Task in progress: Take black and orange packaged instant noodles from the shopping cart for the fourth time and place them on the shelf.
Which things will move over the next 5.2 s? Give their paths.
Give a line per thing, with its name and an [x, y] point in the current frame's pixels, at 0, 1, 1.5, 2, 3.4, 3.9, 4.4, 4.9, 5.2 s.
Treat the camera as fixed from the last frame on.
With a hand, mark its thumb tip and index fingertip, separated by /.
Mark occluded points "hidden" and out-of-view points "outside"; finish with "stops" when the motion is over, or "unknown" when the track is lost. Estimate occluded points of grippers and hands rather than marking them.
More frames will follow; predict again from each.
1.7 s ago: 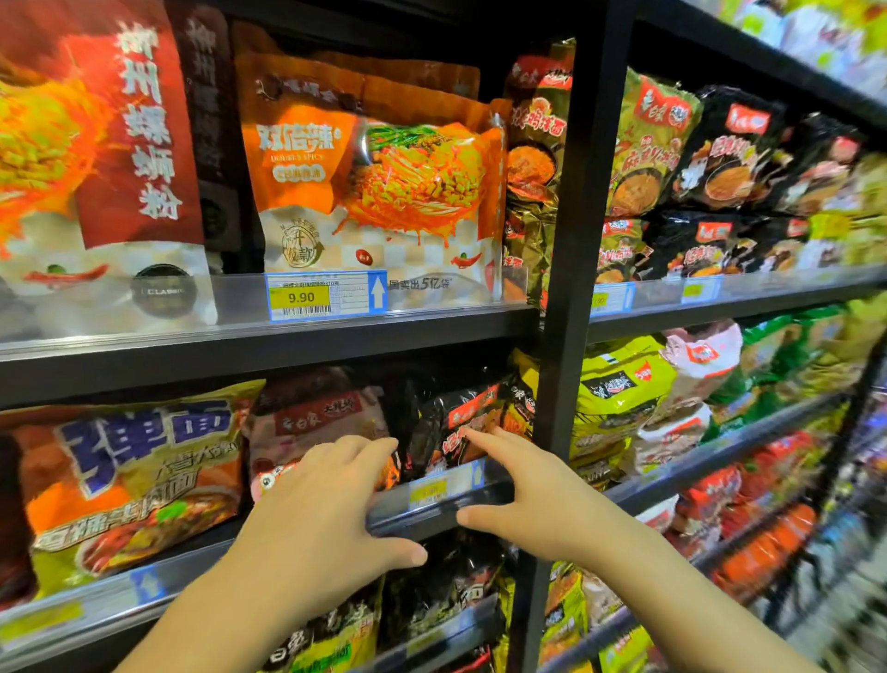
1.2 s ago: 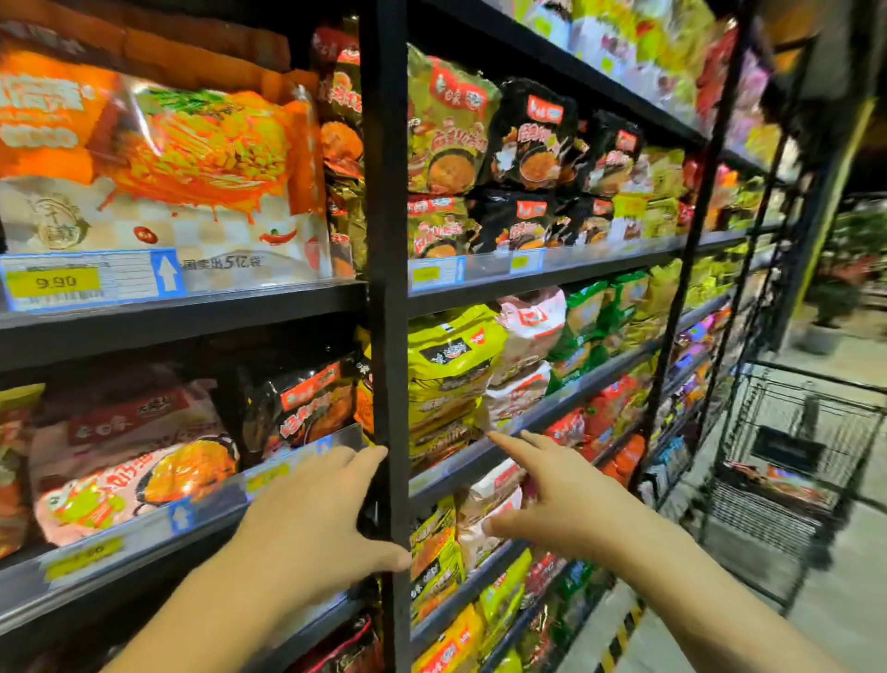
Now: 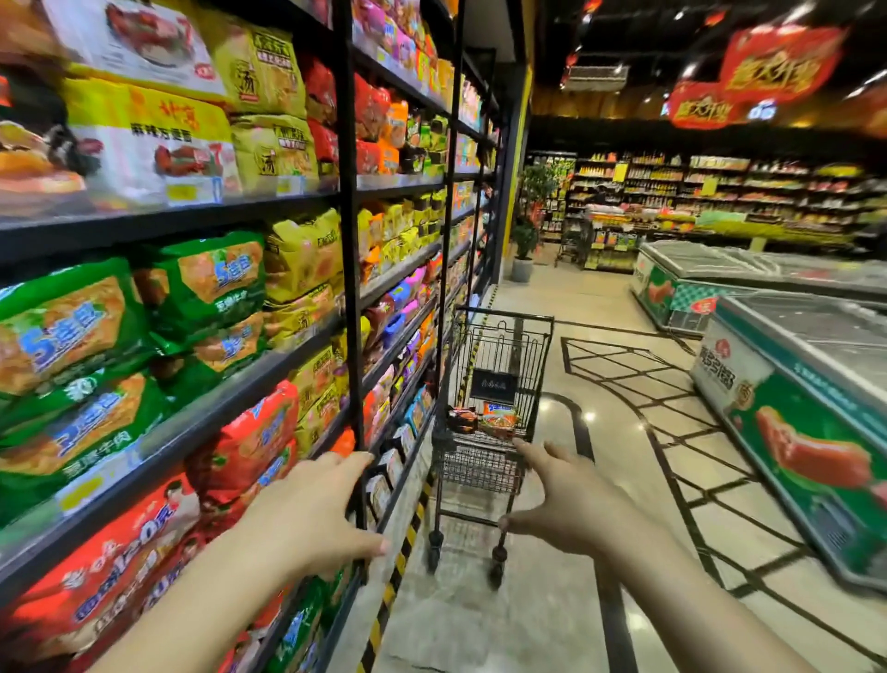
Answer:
black instant noodle packet: [463, 420] [463, 420] [463, 420] [463, 420] [466, 412] [473, 410] [485, 363] [491, 292] [496, 259]
orange and green instant noodle packet: [498, 419] [498, 419] [498, 419] [498, 419] [500, 415] [499, 417] [515, 373] [527, 300] [537, 265]
left hand: [400, 536]/[380, 437] [496, 324]/[480, 301] [497, 299]/[484, 289] [493, 316]/[486, 308] [469, 417]/[449, 410] [469, 411]/[461, 406] [477, 368]/[472, 363] [487, 296]/[481, 290] [488, 270]/[484, 256]
right hand: [497, 514]/[512, 424] [519, 330]/[530, 303] [510, 314]/[521, 297] [500, 322]/[512, 313] [495, 411]/[510, 423] [501, 416]/[508, 418] [517, 372]/[524, 372] [531, 297]/[542, 294] [541, 263]/[551, 259]

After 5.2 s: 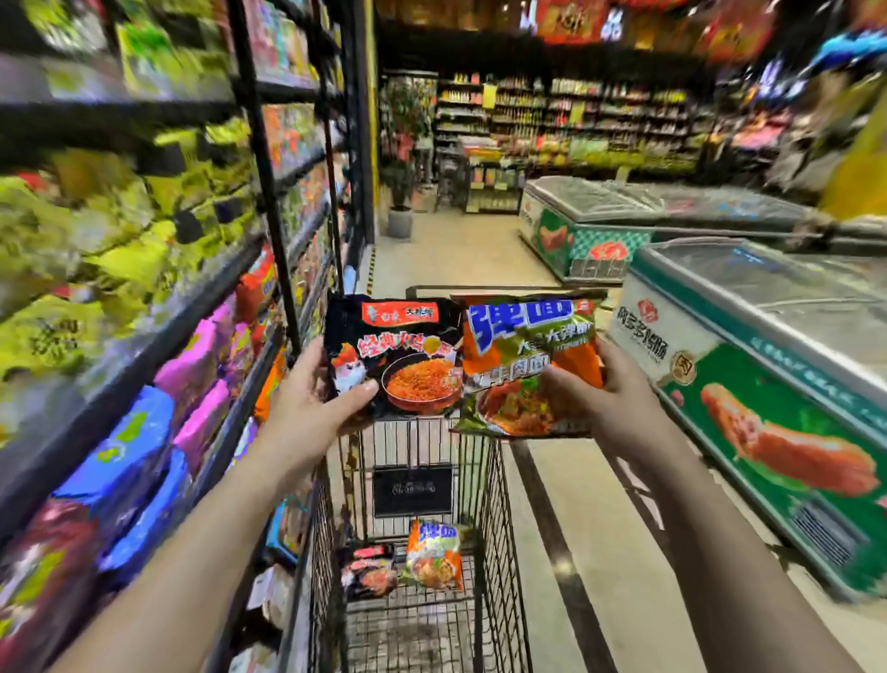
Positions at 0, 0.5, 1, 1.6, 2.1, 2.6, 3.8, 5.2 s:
black instant noodle packet: [396, 355] [346, 478] hidden hidden hidden hidden hidden hidden
orange and green instant noodle packet: [529, 362] [568, 417] hidden hidden hidden hidden hidden hidden
left hand: [376, 390]/[356, 340] [306, 591]/[240, 496] unknown
right hand: [547, 364]/[563, 335] [604, 420]/[589, 358] unknown

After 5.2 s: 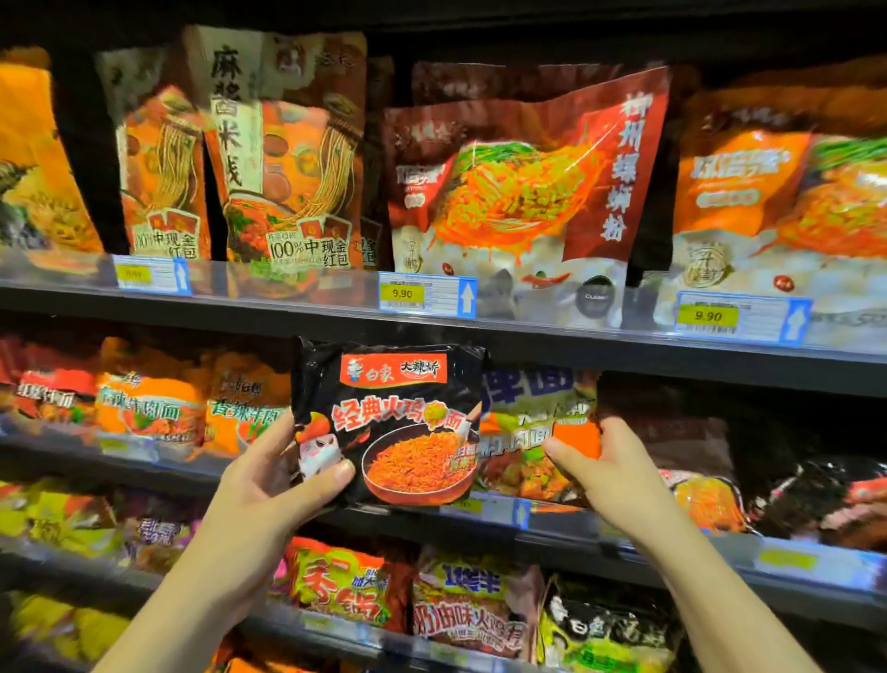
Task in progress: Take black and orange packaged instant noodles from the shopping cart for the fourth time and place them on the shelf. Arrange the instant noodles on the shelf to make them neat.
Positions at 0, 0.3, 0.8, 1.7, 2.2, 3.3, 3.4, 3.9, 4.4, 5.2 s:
black instant noodle packet: [391, 425] [370, 422] [366, 422] [524, 478] [863, 533] [866, 494] [862, 492] [883, 508] [883, 508] hidden
orange and green instant noodle packet: [538, 430] [528, 436] [531, 420] [545, 435] [556, 446] [556, 446] [556, 446] [556, 446] [556, 446] hidden
left hand: [358, 474]/[347, 418] [328, 472]/[331, 415] [327, 468]/[335, 404] [495, 530]/[490, 451] [801, 557]/[804, 479] [813, 513]/[781, 493] [820, 514]/[775, 488] [835, 616]/[784, 463] outside unknown
right hand: [544, 442]/[574, 452] [532, 455]/[578, 461] [503, 481]/[516, 417] [627, 542]/[635, 460] outside [857, 552]/[861, 490] [851, 555]/[857, 493] outside outside unknown

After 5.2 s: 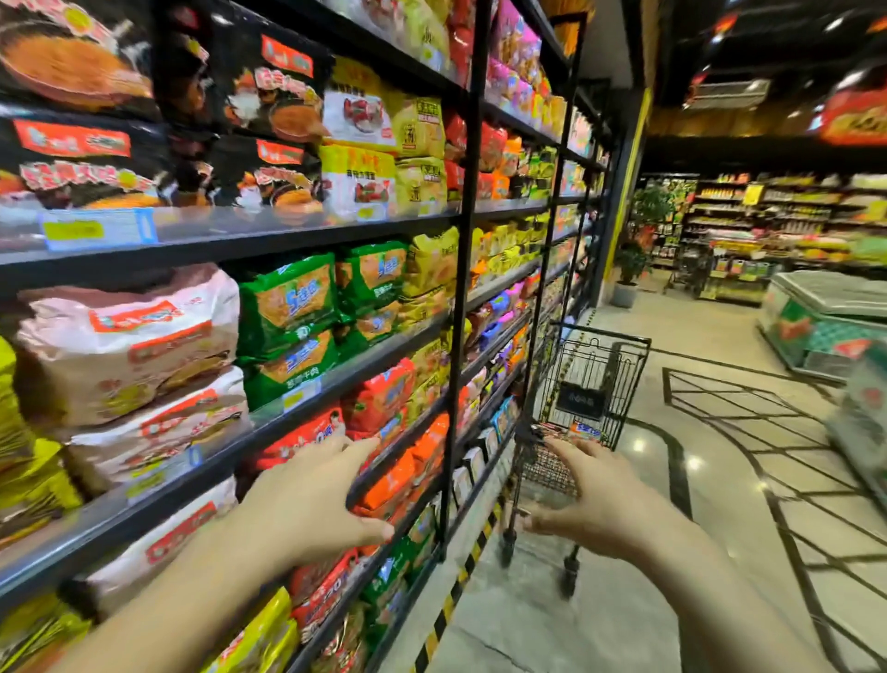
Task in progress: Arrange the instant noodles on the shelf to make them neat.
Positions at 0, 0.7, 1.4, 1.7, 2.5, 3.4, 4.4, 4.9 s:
black instant noodle packet: [553, 430] [553, 430] [553, 430] [553, 430] [553, 430] [549, 428] [551, 435] [562, 409]
orange and green instant noodle packet: [585, 434] [585, 434] [585, 434] [585, 434] [585, 434] [586, 434] [585, 441] [592, 412]
left hand: [401, 523]/[385, 422] [505, 370]/[501, 334] [573, 336]/[567, 319] [575, 335]/[568, 322] [566, 373]/[560, 368] [552, 429]/[537, 420] [555, 436]/[539, 433] [562, 411]/[551, 403]
right hand: [513, 516]/[540, 425] [552, 380]/[577, 348] [598, 335]/[617, 323] [597, 335]/[612, 326] [583, 371]/[596, 372] [583, 433]/[589, 434] [582, 438]/[592, 442] [595, 411]/[604, 410]

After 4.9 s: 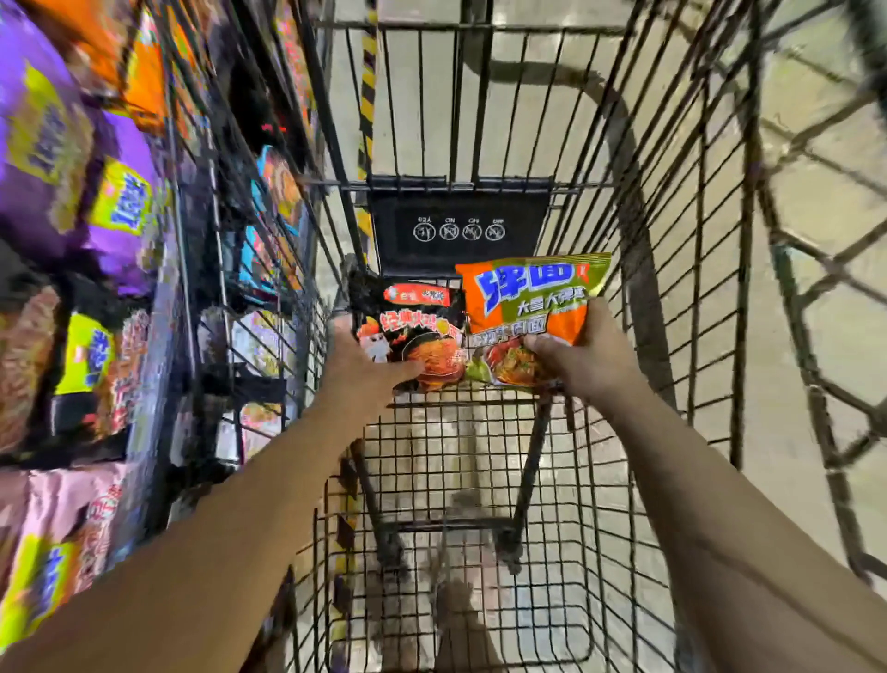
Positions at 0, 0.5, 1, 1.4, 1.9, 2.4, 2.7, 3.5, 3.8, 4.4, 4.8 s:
black instant noodle packet: [412, 330] [385, 268] hidden hidden hidden hidden hidden hidden hidden hidden hidden
orange and green instant noodle packet: [527, 321] [798, 280] hidden hidden hidden hidden hidden hidden hidden hidden hidden
left hand: [415, 368]/[362, 323] [420, 392]/[207, 190] unknown
right hand: [542, 335]/[571, 309] [845, 332]/outside unknown

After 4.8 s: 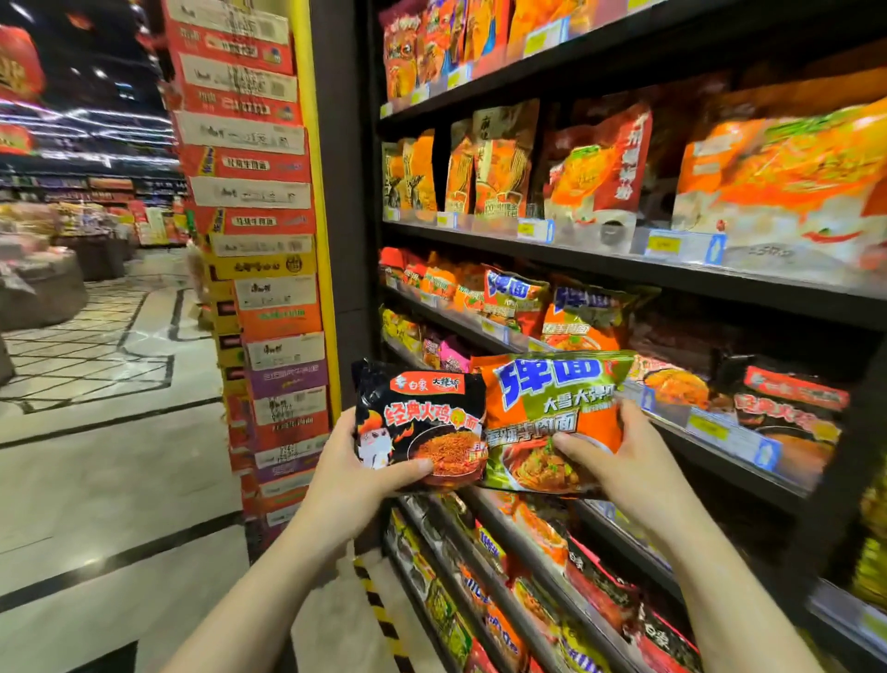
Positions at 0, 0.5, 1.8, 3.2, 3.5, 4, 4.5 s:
black instant noodle packet: [421, 425] [426, 346] [483, 300] [483, 311] [496, 310] [563, 350] [703, 389]
orange and green instant noodle packet: [552, 420] [535, 354] [583, 314] [574, 316] [565, 314] stops
left hand: [429, 465]/[394, 411] [430, 375]/[409, 339] [474, 321]/[474, 294] [467, 333]/[478, 308] [479, 332]/[493, 305] [540, 361]/[568, 327] [673, 404]/[681, 380]
right hand: [552, 432]/[580, 402] [530, 361]/[561, 341] [576, 314]/[591, 340] [533, 327]/[549, 309] [540, 336]/[555, 301] [577, 367]/[607, 340] [729, 401]/[786, 376]

